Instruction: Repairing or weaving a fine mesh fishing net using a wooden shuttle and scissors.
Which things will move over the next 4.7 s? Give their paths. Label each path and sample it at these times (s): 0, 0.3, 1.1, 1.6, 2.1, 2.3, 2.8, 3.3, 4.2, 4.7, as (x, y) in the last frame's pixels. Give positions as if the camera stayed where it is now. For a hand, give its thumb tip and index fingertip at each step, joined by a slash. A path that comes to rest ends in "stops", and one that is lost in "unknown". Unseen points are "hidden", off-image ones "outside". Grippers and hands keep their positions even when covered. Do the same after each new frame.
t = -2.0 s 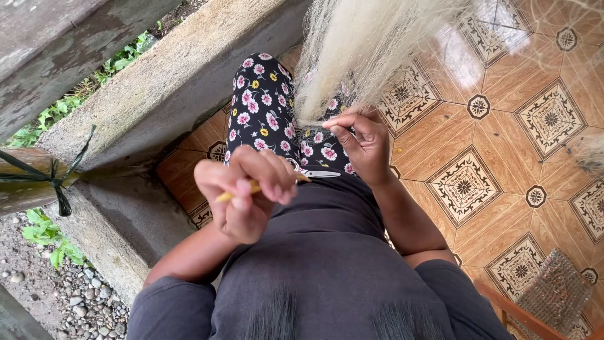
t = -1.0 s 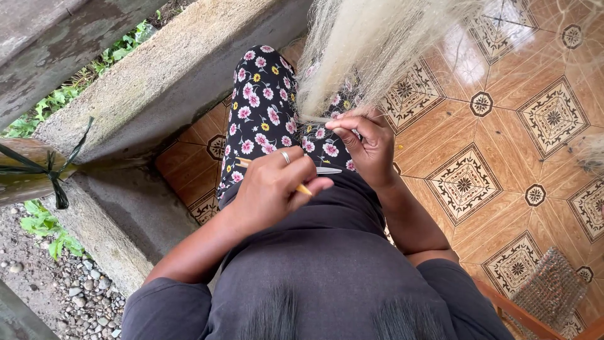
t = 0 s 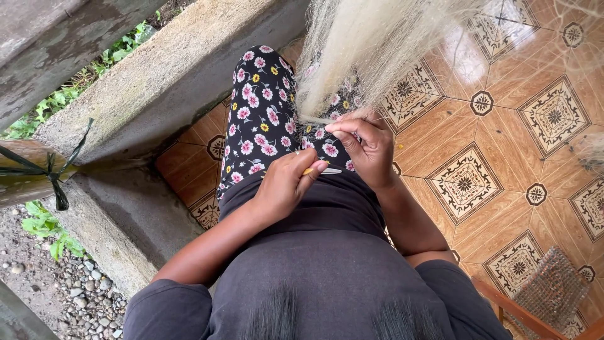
yellow wooden netting shuttle: (291, 172) (291, 173) (305, 157) (247, 130) (282, 140) (282, 140) (302, 139) (326, 147) (290, 174) (278, 137)
left hand: (324, 165)/(311, 174) (323, 160)/(311, 169) (334, 146)/(323, 155) (210, 91)/(245, 97) (313, 130)/(317, 125) (313, 129)/(318, 126) (336, 140)/(344, 136) (379, 181)/(381, 178) (298, 200)/(296, 196) (308, 136)/(324, 130)
right hand: (335, 130)/(330, 126) (334, 131)/(329, 128) (335, 130)/(330, 128) (343, 132)/(336, 135) (340, 131)/(332, 133) (339, 133)/(333, 133) (339, 140)/(336, 140) (328, 154)/(331, 150) (340, 136)/(332, 140) (339, 135)/(332, 136)

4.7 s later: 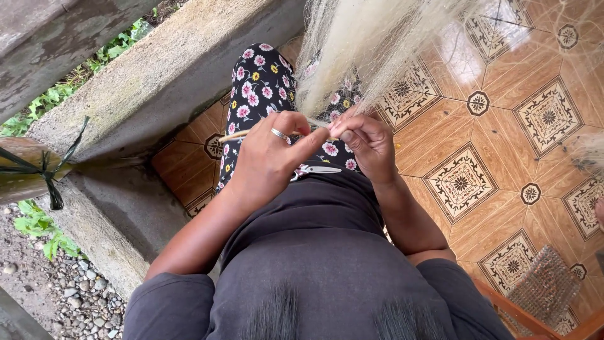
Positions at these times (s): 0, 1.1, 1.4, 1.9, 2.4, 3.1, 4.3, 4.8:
yellow wooden netting shuttle: (278, 135) (304, 169) (319, 187) (257, 178) (277, 165) (286, 176) (291, 158) (291, 159)
left hand: (310, 134)/(325, 128) (345, 180)/(349, 177) (329, 220)/(340, 219) (218, 174)/(244, 181) (320, 164)/(316, 150) (328, 191)/(322, 187) (319, 142)/(311, 155) (317, 149)/(308, 166)

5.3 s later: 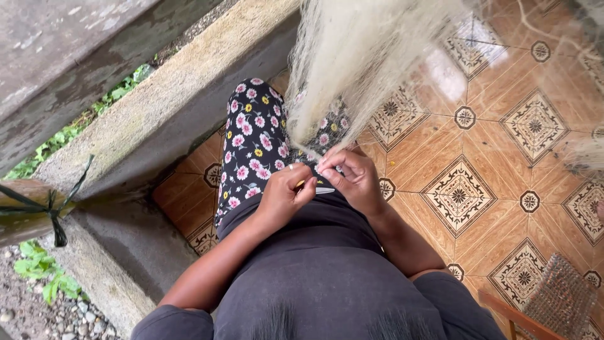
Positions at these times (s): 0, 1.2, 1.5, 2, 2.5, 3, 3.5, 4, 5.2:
yellow wooden netting shuttle: (291, 188) (286, 189) (283, 188) (263, 157) (280, 179) (244, 182) (298, 206) (277, 155) (269, 147)
white fine mesh fishing net: (354, 61) (353, 42) (351, 44) (345, 57) (341, 64) (327, 91) (333, 95) (329, 90) (328, 97)
left hand: (316, 178)/(305, 190) (318, 185)/(305, 195) (315, 181)/(304, 191) (279, 144)/(289, 156) (304, 164)/(307, 166) (239, 166)/(260, 169) (316, 211)/(320, 207) (310, 150)/(306, 133) (296, 139)/(292, 138)
right hand: (322, 170)/(321, 169) (329, 172)/(329, 174) (329, 168)/(329, 170) (331, 142)/(336, 148) (310, 161)/(302, 144) (315, 172)/(313, 169) (337, 164)/(333, 162) (333, 163)/(330, 162) (352, 134)/(361, 132)

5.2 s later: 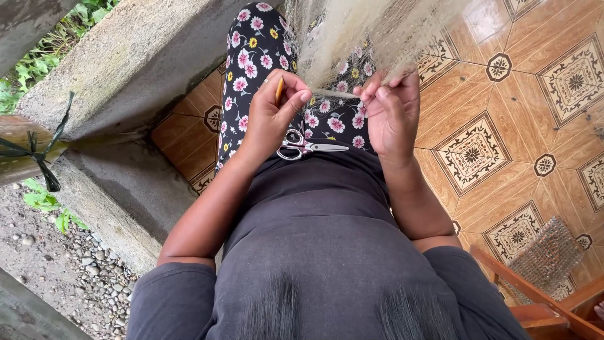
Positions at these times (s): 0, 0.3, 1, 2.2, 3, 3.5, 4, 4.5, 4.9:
yellow wooden netting shuttle: (277, 99) (275, 105) (274, 113) (276, 103) (276, 103) (278, 105) (280, 107) (288, 159) (294, 180)
white fine mesh fishing net: (357, 36) (358, 31) (361, 31) (362, 5) (358, 7) (367, 21) (364, 25) stops
left hand: (310, 91)/(306, 90) (309, 97)/(304, 97) (307, 108)/(302, 106) (309, 96)/(304, 96) (309, 98)/(304, 98) (312, 100)/(306, 98) (314, 101)/(309, 99) (326, 156)/(329, 134) (331, 183)/(328, 179)
right hand: (381, 88)/(394, 86) (376, 107)/(384, 83) (358, 110)/(350, 104) (357, 104)/(353, 92) (381, 93)/(378, 115) (375, 92)/(353, 91) (355, 100)/(345, 95) (355, 98)/(350, 95) (351, 105)/(347, 104)

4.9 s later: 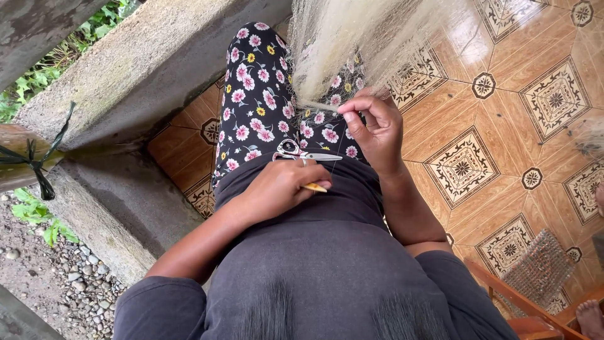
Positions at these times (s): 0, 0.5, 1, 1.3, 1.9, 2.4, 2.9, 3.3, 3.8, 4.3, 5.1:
yellow wooden netting shuttle: (291, 183) (286, 167) (282, 158) (280, 152) (274, 129) (278, 117) (289, 133) (282, 124) (278, 120) (281, 124) (307, 130)
white fine mesh fishing net: (354, 42) (352, 41) (350, 38) (350, 38) (350, 41) (351, 41) (351, 36) (358, 30) (363, 23) stops
left hand: (326, 186)/(323, 182) (310, 165)/(310, 165) (308, 153)/(306, 153) (312, 149)/(312, 124) (292, 124)/(305, 103) (311, 107)/(317, 104) (314, 126)/(316, 116) (311, 113)/(314, 109) (312, 109)/(315, 111) (313, 117)/(315, 115) (322, 119)/(326, 109)

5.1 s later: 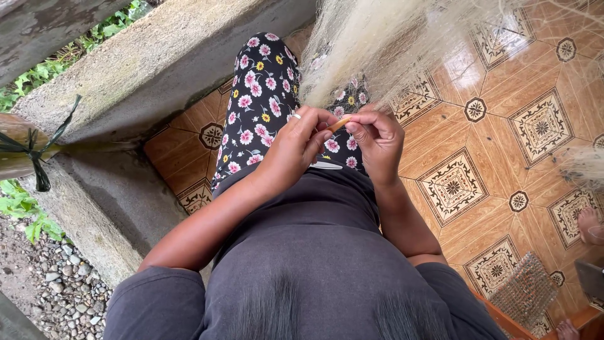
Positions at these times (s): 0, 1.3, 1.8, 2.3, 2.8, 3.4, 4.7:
yellow wooden netting shuttle: (313, 139) (307, 136) (316, 135) (317, 135) (316, 136) (321, 138) (295, 167)
white fine mesh fishing net: (373, 43) (376, 49) (376, 49) (376, 50) (376, 52) (378, 52) (377, 57)
left hand: (328, 129)/(333, 121) (334, 130)/(334, 123) (341, 133)/(361, 132) (353, 141)/(363, 122) (354, 141)/(359, 126) (353, 130)/(360, 126) (328, 169)/(325, 132)
right hand: (347, 121)/(350, 119) (341, 132)/(343, 126) (344, 137)/(346, 136) (344, 139)/(345, 133) (347, 143)/(346, 137) (337, 138)/(343, 133) (341, 133)/(344, 127)

